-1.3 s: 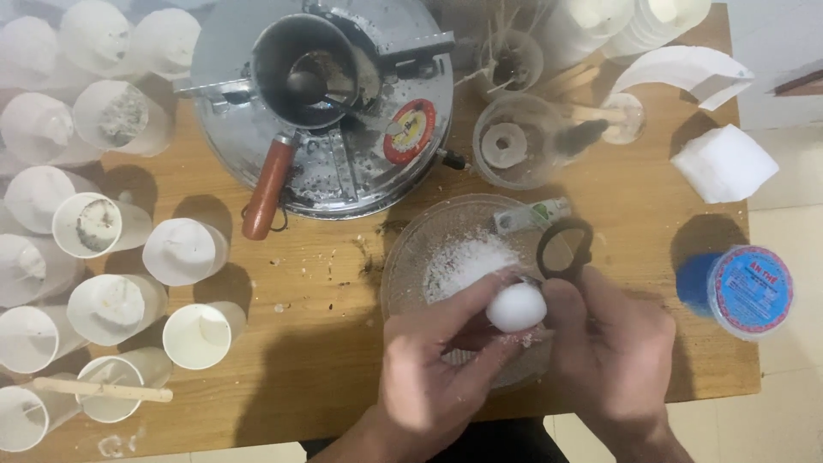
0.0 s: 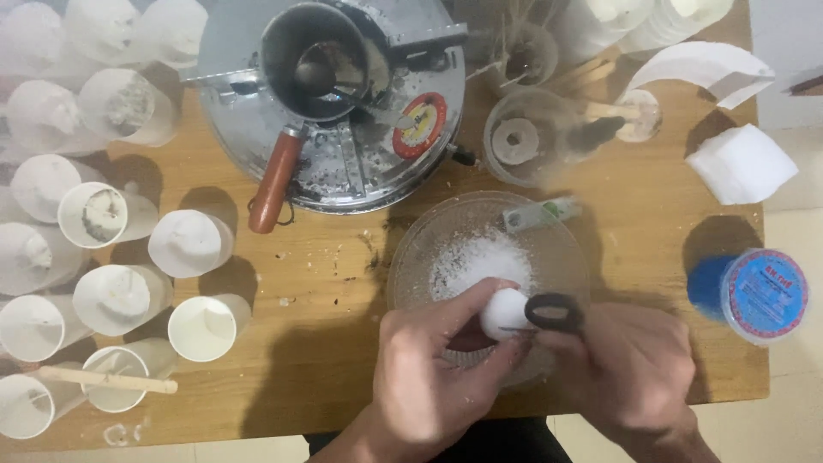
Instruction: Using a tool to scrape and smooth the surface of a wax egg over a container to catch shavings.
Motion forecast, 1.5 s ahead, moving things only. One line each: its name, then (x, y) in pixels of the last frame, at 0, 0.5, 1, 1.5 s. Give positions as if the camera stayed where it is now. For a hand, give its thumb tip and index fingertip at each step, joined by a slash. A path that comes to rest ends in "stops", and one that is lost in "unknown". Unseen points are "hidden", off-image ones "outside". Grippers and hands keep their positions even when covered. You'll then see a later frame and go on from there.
white wax egg: (507, 314) (513, 341) (466, 389) (459, 370)
black-handled scissors: (550, 318) (566, 293) (582, 219) (670, 247)
clear round plastic container with wax shavings: (486, 286) (486, 286) (456, 271) (446, 267)
left hand: (523, 335)/(522, 313) (498, 332)/(517, 330) (478, 255)/(481, 233) (458, 370)/(442, 330)
right hand: (554, 341)/(581, 356) (578, 305)/(584, 319) (598, 241)/(604, 288) (651, 252)/(661, 322)

